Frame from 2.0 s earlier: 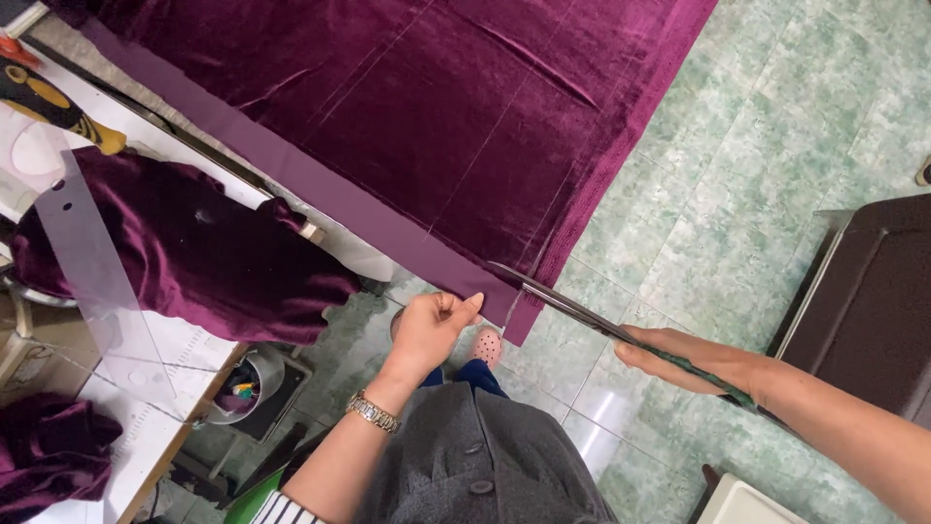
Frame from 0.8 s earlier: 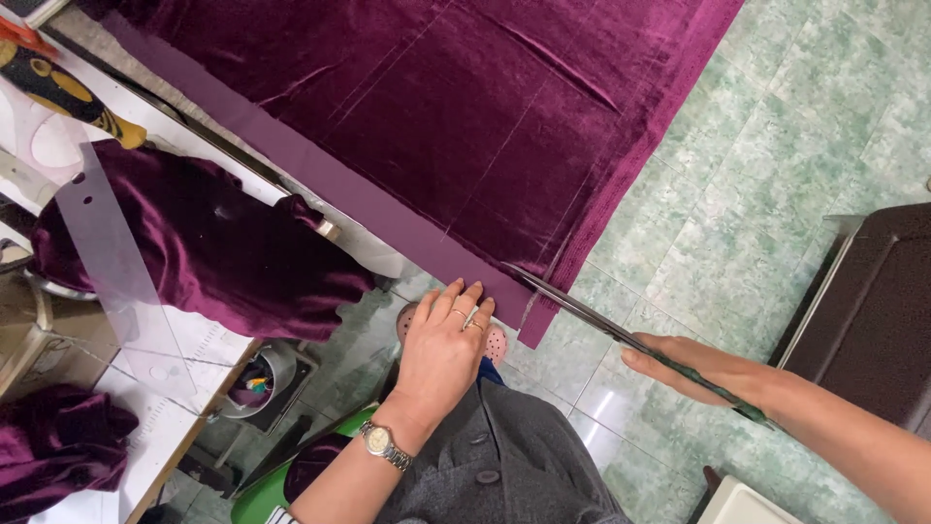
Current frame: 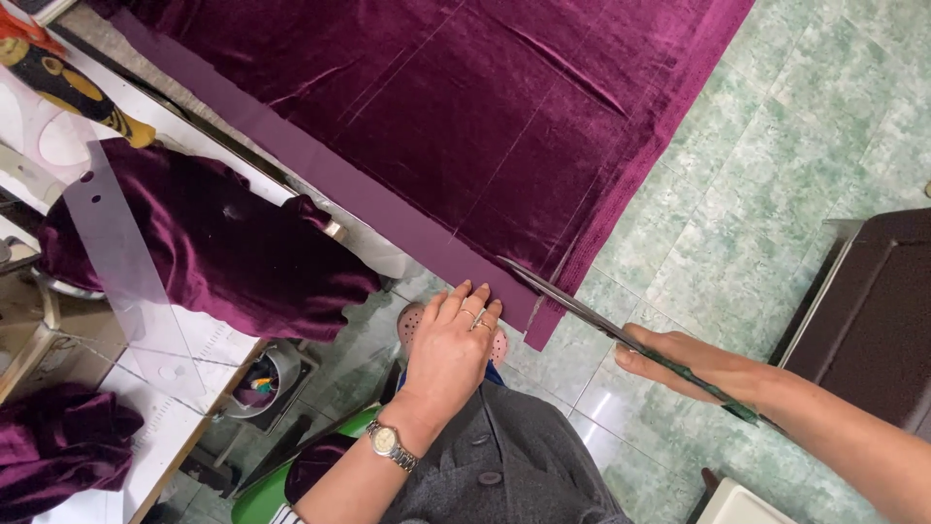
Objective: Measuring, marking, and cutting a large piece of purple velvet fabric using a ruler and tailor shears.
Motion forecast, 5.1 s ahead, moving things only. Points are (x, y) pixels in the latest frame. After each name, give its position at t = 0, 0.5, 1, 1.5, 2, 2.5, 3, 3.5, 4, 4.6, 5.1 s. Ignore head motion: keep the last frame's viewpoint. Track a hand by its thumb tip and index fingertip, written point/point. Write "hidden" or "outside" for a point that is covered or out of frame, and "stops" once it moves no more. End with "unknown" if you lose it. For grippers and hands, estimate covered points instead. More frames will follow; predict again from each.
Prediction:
green-handled tailor shears: (623, 336) (607, 324) (617, 324) (590, 308) (586, 308) (567, 292) (572, 296) (552, 284) (555, 283) (534, 268) (525, 263)
left hand: (495, 330)/(497, 305) (496, 329)/(499, 304) (497, 327)/(500, 303) (496, 325)/(500, 301) (489, 329)/(501, 303) (484, 333)/(500, 303) (484, 331)/(499, 299) (433, 281)/(422, 249) stops
right hand: (613, 342)/(604, 344) (608, 329)/(607, 325) (609, 341)/(642, 366) (574, 319)/(575, 324) (581, 322)/(574, 331) (549, 297)/(587, 328) (557, 306)/(603, 331) (530, 285)/(570, 319) (536, 287)/(580, 321) (505, 276)/(552, 302) (502, 267)/(533, 299)

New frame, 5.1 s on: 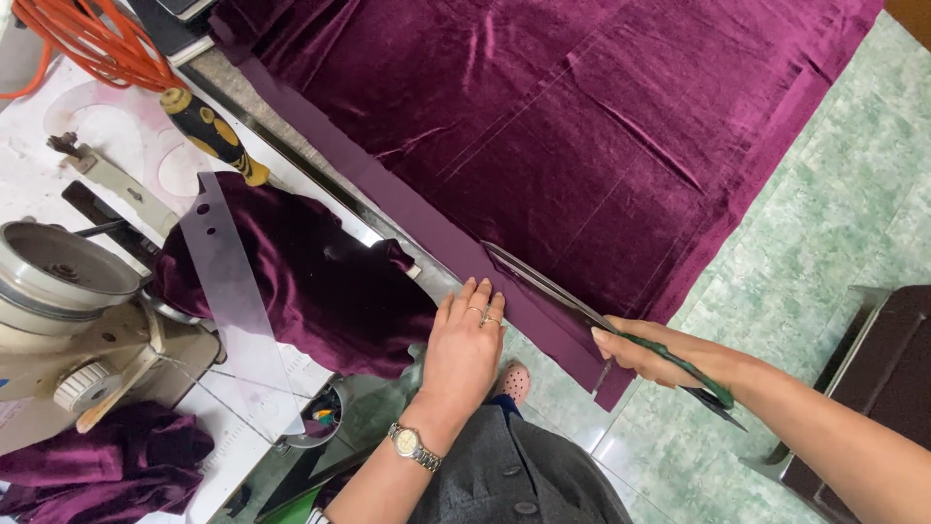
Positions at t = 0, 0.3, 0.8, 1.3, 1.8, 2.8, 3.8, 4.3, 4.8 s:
green-handled tailor shears: (610, 326) (591, 314) (592, 313) (594, 317) (575, 302) (563, 289) (546, 274) (576, 250) (554, 156)
left hand: (503, 330)/(499, 297) (503, 330)/(499, 297) (504, 331)/(500, 298) (473, 311)/(464, 276) (464, 302)/(455, 271) (465, 301)/(457, 271) (465, 302)/(456, 271) (469, 290)/(457, 264) (482, 267)/(470, 242)
right hand: (588, 328)/(614, 361) (574, 315)/(590, 350) (569, 308)/(601, 349) (575, 317)/(606, 359) (551, 301)/(581, 336) (536, 289)/(571, 318) (517, 269)/(552, 303) (567, 254)/(600, 290) (543, 159)/(587, 178)

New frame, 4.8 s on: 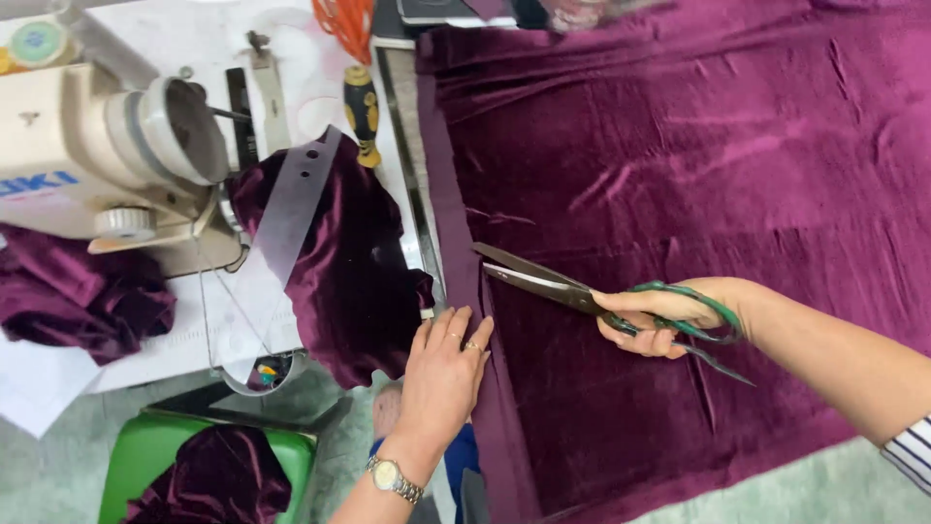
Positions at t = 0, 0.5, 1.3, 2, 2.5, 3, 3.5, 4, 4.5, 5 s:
green-handled tailor shears: (604, 304) (593, 264) (579, 263) (631, 330) (436, 420) (352, 405) (631, 375) (789, 506) (829, 514) (887, 513)
narrow strip of purple velvet: (498, 415) (498, 415) (489, 403) (480, 447) outside (290, 474) (248, 387) (270, 380) (275, 383) hidden
left hand: (483, 347)/(488, 320) (477, 352)/(484, 325) (475, 342)/(480, 332) (473, 341)/(460, 340) (325, 414)/(338, 409) (297, 428)/(298, 415) (255, 390)/(265, 372) (264, 388)/(273, 366) (261, 385)/(260, 368) (585, 421)/(613, 377)
right hand: (593, 300)/(619, 341) (587, 278)/(638, 285) (567, 283)/(613, 273) (616, 365)/(634, 380) (404, 476)/(436, 478) (333, 456)/(365, 468) (587, 381)/(574, 407) (753, 469)/(723, 510) (794, 479)/outside (847, 472)/outside

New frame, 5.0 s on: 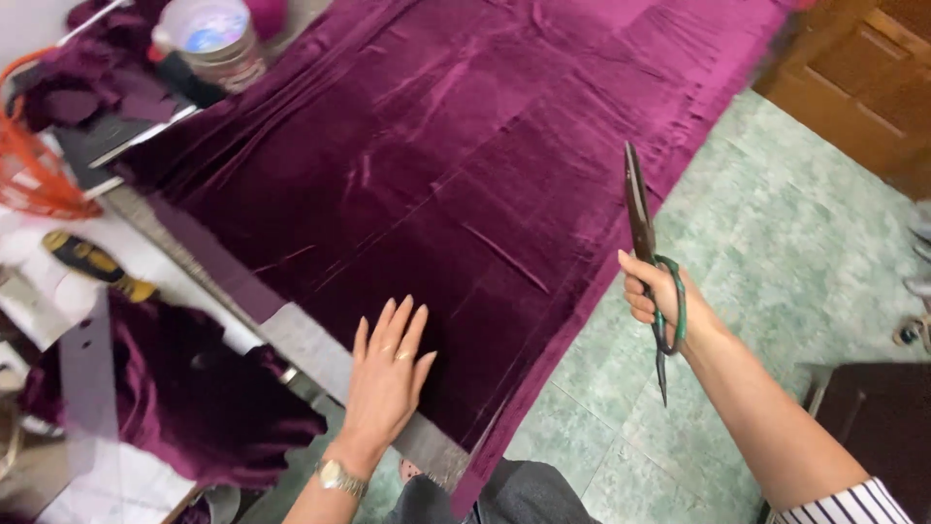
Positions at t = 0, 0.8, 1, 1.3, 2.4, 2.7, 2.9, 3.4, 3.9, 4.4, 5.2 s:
green-handled tailor shears: (647, 262) (657, 311) (633, 336) (606, 399) (658, 367) (735, 335) (811, 310) (885, 177) outside outside outside
left hand: (432, 355)/(424, 309) (506, 333)/(526, 299) (503, 349)/(522, 317) (496, 429)/(507, 409) (516, 379)/(520, 367) (514, 360)/(514, 349) (535, 340)/(535, 331) (616, 205)/(615, 198) (741, 53)/(739, 48) outside outside
right hand: (614, 254)/(637, 284) (630, 298)/(635, 316) (614, 321)/(609, 341) (603, 374)/(581, 400) (652, 334)/(634, 370) (722, 313)/(713, 347) (796, 289)/(788, 321) (852, 169)/(881, 189) (915, 53)/outside outside outside

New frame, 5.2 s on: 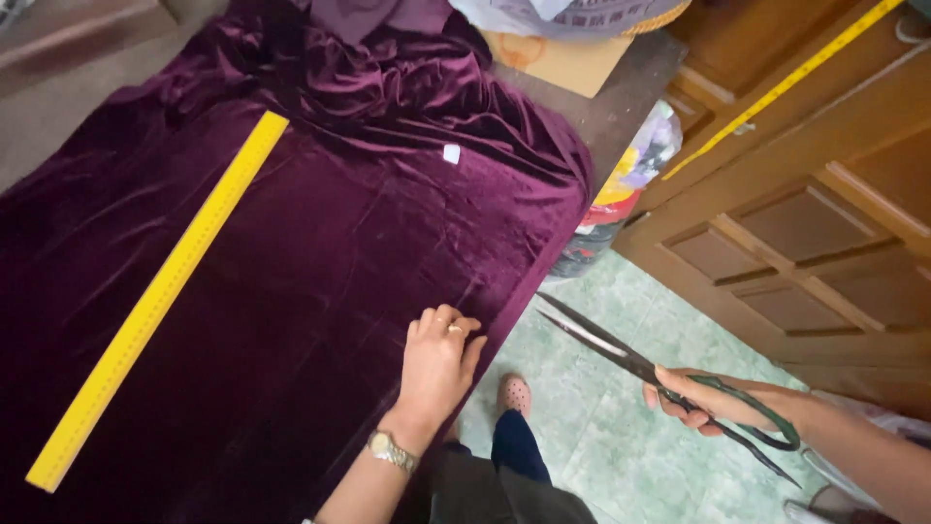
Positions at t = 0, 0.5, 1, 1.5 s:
green-handled tailor shears: (658, 378) (664, 355) (663, 358) (653, 361)
left hand: (482, 336)/(478, 325) (517, 334)/(496, 313) (505, 317)/(498, 317) (519, 319)/(500, 316)
right hand: (656, 364)/(655, 408) (661, 344)/(659, 389) (661, 348)/(660, 395) (652, 354)/(649, 396)

